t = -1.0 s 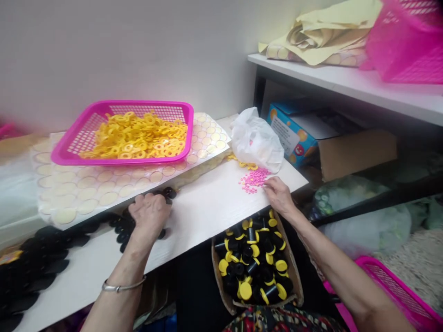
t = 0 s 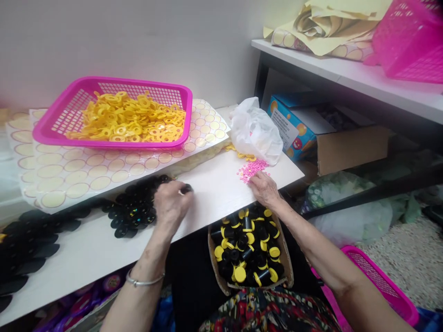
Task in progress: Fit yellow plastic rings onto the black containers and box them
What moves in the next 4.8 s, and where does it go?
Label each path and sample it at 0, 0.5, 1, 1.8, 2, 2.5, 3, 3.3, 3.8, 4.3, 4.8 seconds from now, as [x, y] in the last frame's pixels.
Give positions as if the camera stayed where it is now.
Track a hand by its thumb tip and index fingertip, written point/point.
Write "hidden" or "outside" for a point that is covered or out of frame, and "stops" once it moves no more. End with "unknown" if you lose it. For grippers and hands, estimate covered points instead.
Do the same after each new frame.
black plastic container: [186, 189] [228, 194] stops
left hand: [189, 192]/[187, 189] [234, 199]/[228, 190] [236, 199]/[229, 191] [236, 199]/[230, 191] [236, 199]/[230, 192] [236, 198]/[233, 198] [233, 199]/[234, 197] [234, 199]/[233, 197] [234, 200]/[232, 194] [234, 201]/[231, 194] [235, 201]/[227, 187]
right hand: [251, 182]/[250, 186] [242, 194]/[241, 200] [243, 190]/[241, 192] [246, 189]/[245, 191] [246, 187]/[246, 190] [237, 190]/[235, 193] [231, 193]/[230, 196] [231, 194]/[230, 197] [241, 167]/[239, 168] [242, 159]/[239, 159] [242, 166]/[245, 161]

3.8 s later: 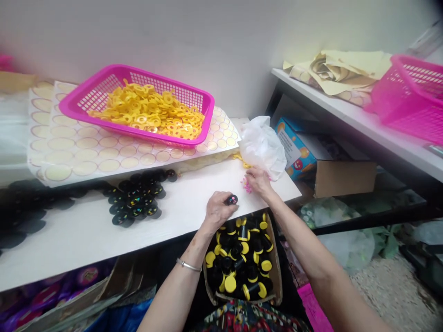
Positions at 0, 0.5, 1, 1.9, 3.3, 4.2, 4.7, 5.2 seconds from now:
black plastic container: [231, 200] [231, 201] [231, 199] [233, 202] [236, 207] [247, 231] [251, 272] [249, 272]
yellow plastic ring: hidden hidden [247, 179] [240, 200] [236, 202] [250, 226] [254, 276] [252, 267]
left hand: [236, 206]/[234, 200] [235, 207]/[234, 200] [238, 206]/[232, 191] [230, 207]/[229, 205] [236, 192]/[236, 197] [254, 236]/[250, 224] [260, 277]/[259, 271] [261, 281]/[259, 269]
right hand: [248, 175]/[244, 176] [249, 168]/[245, 168] [251, 174]/[254, 170] [238, 206]/[236, 199] [237, 192]/[235, 198] [265, 224]/[251, 221] [248, 266]/[243, 260] [251, 280]/[245, 263]

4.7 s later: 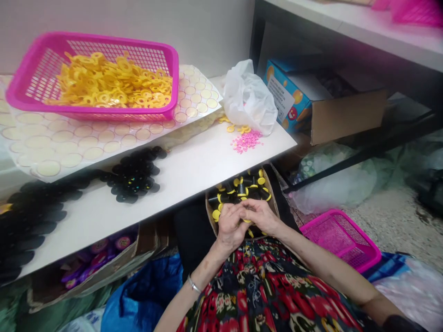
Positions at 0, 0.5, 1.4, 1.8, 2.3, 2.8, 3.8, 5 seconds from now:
black plastic container: hidden hidden hidden hidden [190, 162] [209, 161] stops
left hand: [253, 220]/[252, 216] [254, 223]/[252, 214] [162, 171]/[166, 168] [156, 169]/[156, 169] [190, 165]/[192, 161] [216, 164]/[210, 156] [216, 165]/[216, 162] [219, 165]/[214, 159]
right hand: [240, 214]/[237, 210] [243, 223]/[239, 213] [219, 201]/[219, 193] [234, 169]/[236, 174] [262, 144]/[260, 146] [222, 156]/[221, 159] [212, 160]/[211, 164] [229, 168]/[230, 169]

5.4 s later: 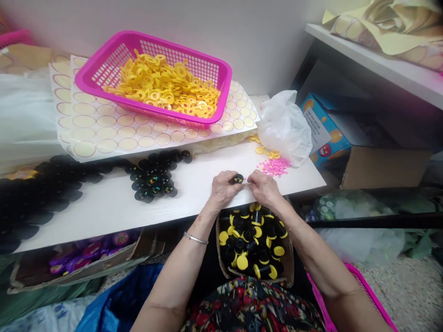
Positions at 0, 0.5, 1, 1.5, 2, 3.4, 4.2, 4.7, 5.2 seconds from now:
yellow plastic ring: hidden hidden hidden hidden [260, 150] [242, 186] [241, 179] [243, 183] [242, 183]
left hand: [244, 187]/[242, 179] [243, 186]/[241, 178] [240, 185]/[241, 180] [240, 185]/[241, 180] [242, 186]/[239, 178] [241, 180]/[241, 182] [239, 174]/[241, 178] [240, 176]/[242, 176] [241, 172]/[240, 178]
right hand: [251, 184]/[248, 186] [247, 177]/[245, 181] [241, 177]/[239, 183] [240, 180]/[236, 184] [262, 154]/[258, 153] [241, 191]/[238, 187] [237, 182]/[238, 181] [241, 173]/[238, 178] [240, 173]/[241, 178]

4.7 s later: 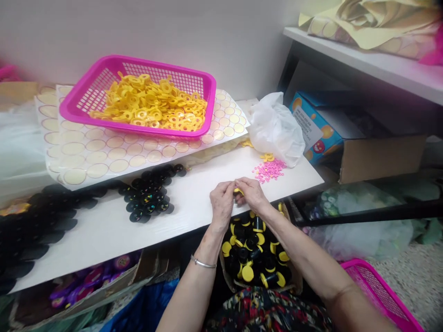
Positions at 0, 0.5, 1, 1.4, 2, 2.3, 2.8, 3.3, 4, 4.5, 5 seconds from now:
black plastic container: [237, 195] [236, 195] [236, 195] [244, 210] [261, 247] [256, 252] [251, 261] [244, 271] hidden hidden hidden
yellow plastic ring: [238, 191] [238, 191] [239, 191] [248, 205] [264, 245] [258, 254] [253, 262] [245, 274] hidden hidden hidden
black plastic container: [180, 171] [180, 171] [180, 171] [180, 171] [180, 171] [180, 171] [180, 171] [180, 171] [180, 171] [201, 178] [223, 186]
left hand: [234, 184]/[236, 184] [235, 180]/[236, 186] [238, 184]/[239, 187] [253, 215]/[248, 204] [266, 250]/[266, 245] [260, 262]/[263, 252] [256, 271]/[258, 260] [243, 284]/[246, 274] [203, 212]/[205, 211] [181, 174]/[184, 170] [226, 191]/[228, 185]
right hand: [235, 181]/[233, 187] [235, 182]/[236, 186] [234, 182]/[236, 187] [264, 203]/[252, 199] [266, 262]/[251, 234] [254, 269]/[248, 243] [247, 278]/[244, 252] [236, 294]/[233, 277] [261, 161]/[257, 159] [266, 163]/[259, 163] [263, 180]/[262, 185]

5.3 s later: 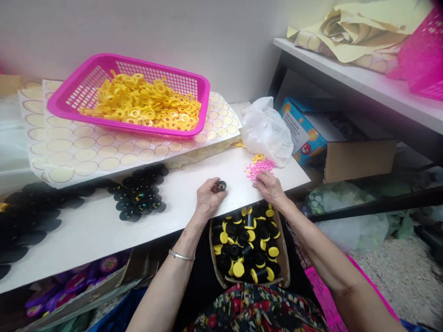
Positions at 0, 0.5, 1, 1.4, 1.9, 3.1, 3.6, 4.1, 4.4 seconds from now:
left hand: [225, 191]/[221, 179] [227, 193]/[225, 184] stops
right hand: [256, 184]/[255, 183] [256, 183]/[253, 184] [257, 182]/[255, 185] [260, 183]/[259, 187] [238, 185]/[237, 189] [224, 187]/[220, 190] [267, 162]/[257, 156] unknown

